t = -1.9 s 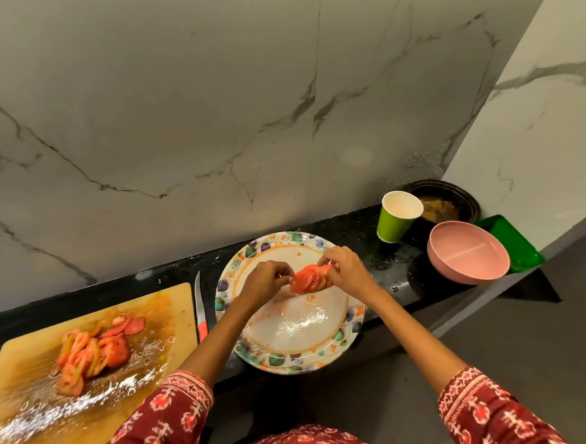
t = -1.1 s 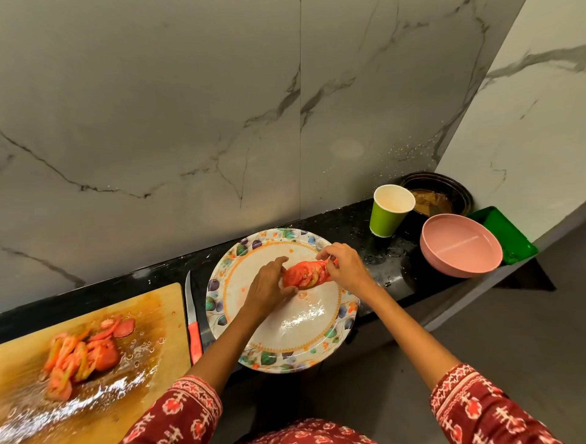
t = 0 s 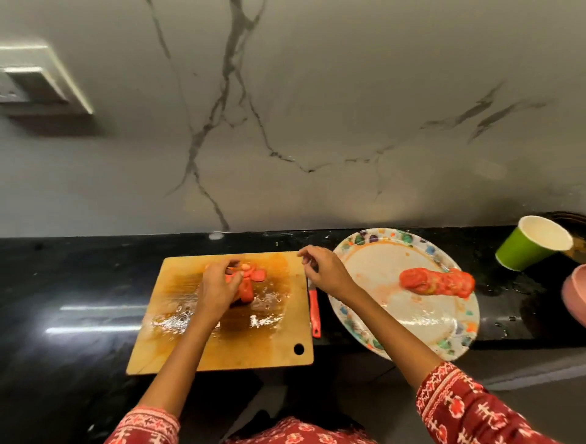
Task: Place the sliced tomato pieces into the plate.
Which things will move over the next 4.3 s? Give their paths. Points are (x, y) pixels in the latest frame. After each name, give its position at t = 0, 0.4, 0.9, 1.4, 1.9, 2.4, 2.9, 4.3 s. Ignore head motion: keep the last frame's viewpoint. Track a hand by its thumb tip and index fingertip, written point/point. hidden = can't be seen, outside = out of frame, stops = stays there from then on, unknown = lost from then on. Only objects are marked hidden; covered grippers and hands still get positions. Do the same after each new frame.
small red tomato slice: hidden hidden (249, 277) (216, 281) (187, 283) (188, 283) (196, 279) (380, 279)
orange-green tomato slice: hidden hidden hidden hidden hidden (226, 282) (233, 278) (411, 279)
left hand: (240, 271)/(238, 258) (204, 283)/(202, 272) (210, 283)/(212, 268) (215, 282)/(218, 274) (185, 284)/(186, 283) (187, 284)/(187, 281) (194, 281)/(195, 277) (376, 279)/(377, 273)
right hand: (306, 265)/(298, 257) (235, 292)/(242, 275) (254, 295)/(253, 285) (218, 281)/(219, 272) (228, 274)/(229, 272) (220, 289)/(219, 282) (224, 262)/(227, 264) (420, 268)/(417, 267)

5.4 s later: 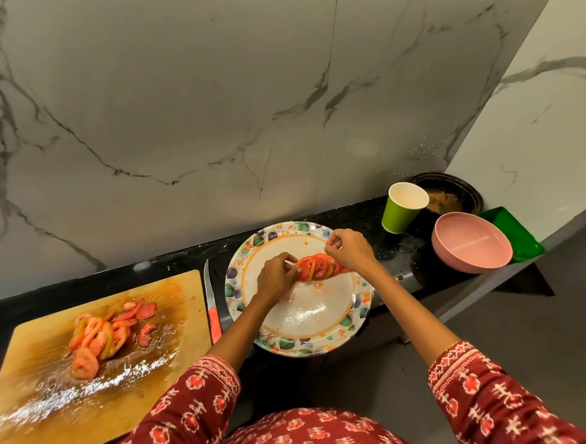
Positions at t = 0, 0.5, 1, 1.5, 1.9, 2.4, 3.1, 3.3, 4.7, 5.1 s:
small red tomato piece: hidden hidden hidden (133, 309) (67, 332) (38, 348) (64, 343) (65, 347) (193, 303) (256, 292)
large tomato slice: (84, 363) (84, 363) (84, 363) (84, 363) (84, 363) (78, 362) (113, 357) (116, 357) (231, 308) (301, 268)
left hand: (300, 264)/(295, 260) (267, 267)/(266, 262) (130, 306)/(131, 300) (45, 341)/(46, 334) (63, 336)/(66, 322) (36, 345)/(39, 344) (63, 342)/(66, 336) (68, 345)/(68, 340) (193, 300)/(194, 299) (252, 290)/(254, 288)
right hand: (326, 246)/(328, 247) (302, 248)/(301, 248) (189, 280)/(189, 280) (141, 311)/(141, 298) (79, 325)/(76, 302) (76, 364)/(71, 334) (117, 356)/(106, 357) (121, 359)/(107, 359) (237, 307)/(236, 305) (308, 261)/(310, 262)

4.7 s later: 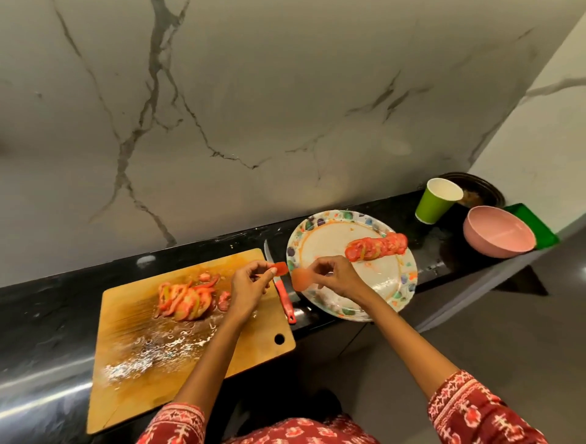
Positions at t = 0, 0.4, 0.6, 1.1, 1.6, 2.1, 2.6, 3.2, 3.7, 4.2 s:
small red tomato piece: (279, 269) (322, 265) (332, 260) (342, 262) (347, 258) stops
large tomato slice: (301, 278) (355, 248) stops
tomato ring slice: hidden hidden hidden hidden hidden hidden hidden (172, 294) (155, 300) (140, 310)
left hand: (274, 268)/(277, 267) (317, 265)/(318, 263) (327, 258)/(327, 257) (336, 259)/(336, 259) (343, 250)/(340, 245) (298, 249)/(296, 246) (164, 293)/(164, 289) (160, 295)/(160, 288) (145, 296)/(143, 287) (128, 306)/(128, 301)
right hand: (309, 277)/(307, 276) (363, 242)/(365, 243) (360, 244)/(360, 248) (362, 243)/(366, 244) (381, 227)/(382, 235) (334, 223)/(333, 230) (221, 270)/(219, 272) (193, 287)/(192, 284) (160, 284)/(158, 272) (178, 318)/(175, 315)

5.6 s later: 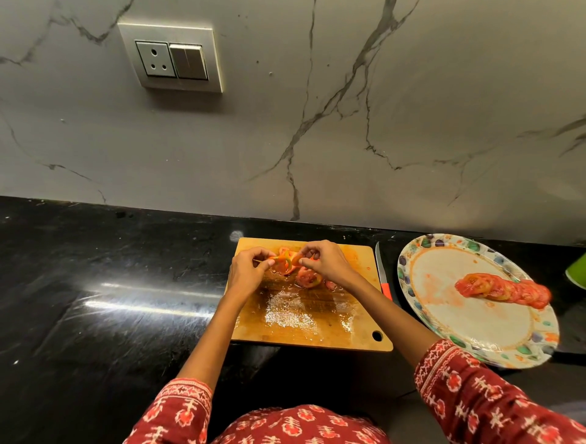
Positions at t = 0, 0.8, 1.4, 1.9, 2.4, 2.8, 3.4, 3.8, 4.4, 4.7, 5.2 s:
tomato ring slice: (280, 265) (284, 264) (311, 258) (409, 260) (460, 284) (470, 287) (468, 285) (467, 289) hidden hidden hidden
small round tomato slice: (299, 261) (301, 258) (328, 255) (438, 264) (491, 276) (505, 271) (501, 272) (469, 282) (470, 283) (464, 284) (464, 284)
left hand: (273, 259)/(274, 256) (276, 257)/(278, 254) (305, 253)/(305, 245) (399, 257)/(404, 253) (454, 271)/(462, 275) (473, 273)/(476, 265) (476, 300)/(463, 262) (452, 295)/(439, 261) (450, 292)/(451, 282) (424, 275)/(427, 269) (321, 251)/(319, 243)
right hand: (297, 260)/(297, 256) (304, 253)/(302, 251) (332, 252)/(330, 250) (442, 265)/(445, 264) (497, 275)/(496, 275) (512, 273)/(510, 272) (506, 271)/(505, 270) (475, 279)/(475, 276) (488, 275)/(485, 272) (464, 264)/(461, 261) (365, 249)/(369, 251)

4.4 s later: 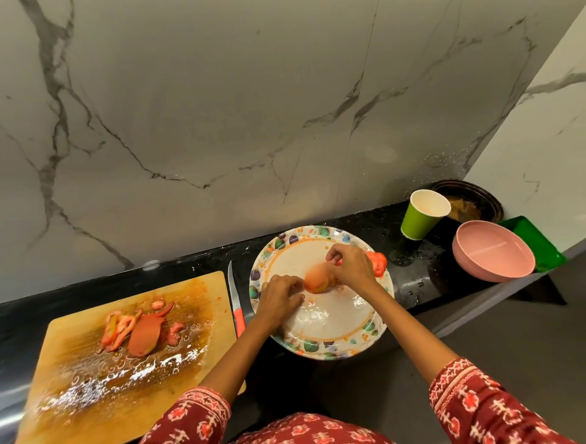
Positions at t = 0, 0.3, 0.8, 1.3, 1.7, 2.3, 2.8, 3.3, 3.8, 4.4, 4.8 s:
round orange-red tomato slice: hidden hidden hidden hidden hidden (111, 332) (111, 332) (74, 335) (71, 339) (79, 337) (135, 316)
thin orange tomato slice: hidden hidden hidden hidden hidden hidden hidden hidden (125, 320) (129, 315) (185, 283)
left hand: (303, 292)/(304, 280) (275, 285)/(278, 276) (152, 305)/(150, 294) (93, 341)/(97, 326) (100, 334)/(103, 319) (107, 336)/(108, 319) (110, 337)/(113, 325) (62, 333)/(64, 323) (56, 336)/(61, 329) (65, 335)/(69, 330) (122, 309)/(128, 304)
right hand: (330, 264)/(328, 261) (308, 260)/(304, 258) (201, 284)/(210, 282) (154, 324)/(154, 320) (153, 331)/(151, 319) (120, 330)/(117, 327) (113, 327)/(115, 322) (126, 308)/(123, 299) (112, 330)/(110, 329) (116, 308)/(118, 309) (176, 286)/(179, 289)

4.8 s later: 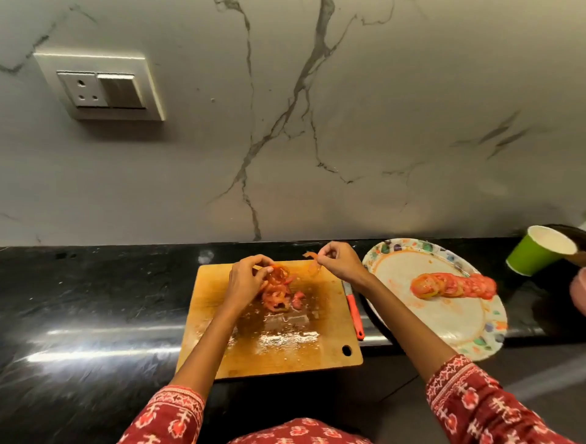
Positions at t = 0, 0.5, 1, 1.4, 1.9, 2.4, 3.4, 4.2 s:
round orange-red tomato slice: (277, 275) (376, 278) (401, 285) (421, 287) (417, 286) stops
thin orange tomato slice: (313, 260) (425, 285) (422, 287) (427, 286) stops
round red tomato slice: hidden hidden hidden hidden hidden hidden (253, 286) (234, 280)
left hand: (270, 266)/(274, 264) (370, 272)/(375, 267) (398, 278)/(403, 276) (421, 274)/(427, 274) (430, 300)/(416, 266) (382, 285)/(376, 259) (261, 289)/(260, 276) (223, 272)/(226, 272)
right hand: (313, 258)/(316, 261) (434, 281)/(438, 280) (433, 278)/(436, 278) (449, 270)/(455, 274) (447, 264)/(454, 268) (408, 262)/(414, 266) (276, 290)/(277, 286) (269, 269)/(265, 265)

